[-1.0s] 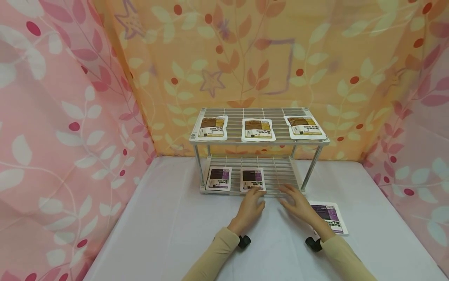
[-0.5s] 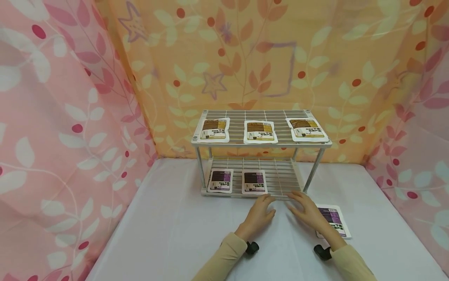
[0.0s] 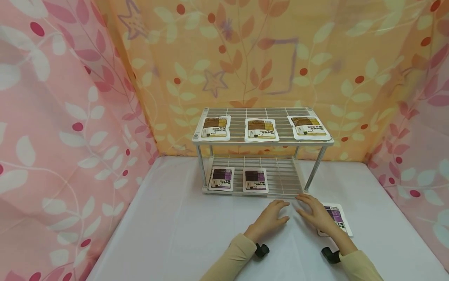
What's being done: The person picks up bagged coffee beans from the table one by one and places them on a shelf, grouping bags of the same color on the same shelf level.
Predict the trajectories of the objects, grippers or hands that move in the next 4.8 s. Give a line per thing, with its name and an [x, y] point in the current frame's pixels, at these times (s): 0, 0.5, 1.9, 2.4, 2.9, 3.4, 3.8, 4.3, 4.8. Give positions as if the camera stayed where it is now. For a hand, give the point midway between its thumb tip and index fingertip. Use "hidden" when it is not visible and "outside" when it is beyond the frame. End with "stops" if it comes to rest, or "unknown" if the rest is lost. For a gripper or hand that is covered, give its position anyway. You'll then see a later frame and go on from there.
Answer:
purple and white coffee bag: [333, 220] [333, 220] [330, 219] [329, 218] [327, 218] [321, 214] [315, 210] [305, 206] [298, 202]
left hand: [289, 212] [299, 219] [318, 225] [323, 229] [323, 228] [316, 225] [309, 222] [298, 218] [292, 216]
right hand: [296, 205] [306, 207] [340, 212] [339, 213] [335, 213] [329, 213] [322, 213] [313, 211] [307, 208]

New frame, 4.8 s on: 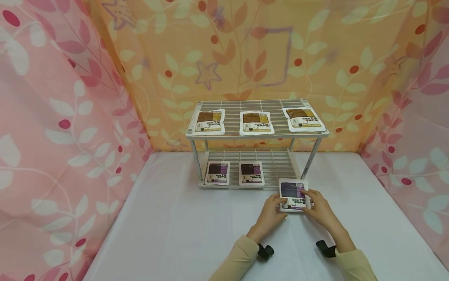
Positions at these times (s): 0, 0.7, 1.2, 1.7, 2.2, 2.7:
purple and white coffee bag: [294, 195] [287, 190] [283, 186] [282, 180] [281, 176] [281, 175]
left hand: [288, 208] [281, 201] [276, 198] [277, 191] [278, 188] [279, 186]
right hand: [303, 201] [296, 196] [294, 193] [292, 188] [290, 184] [289, 182]

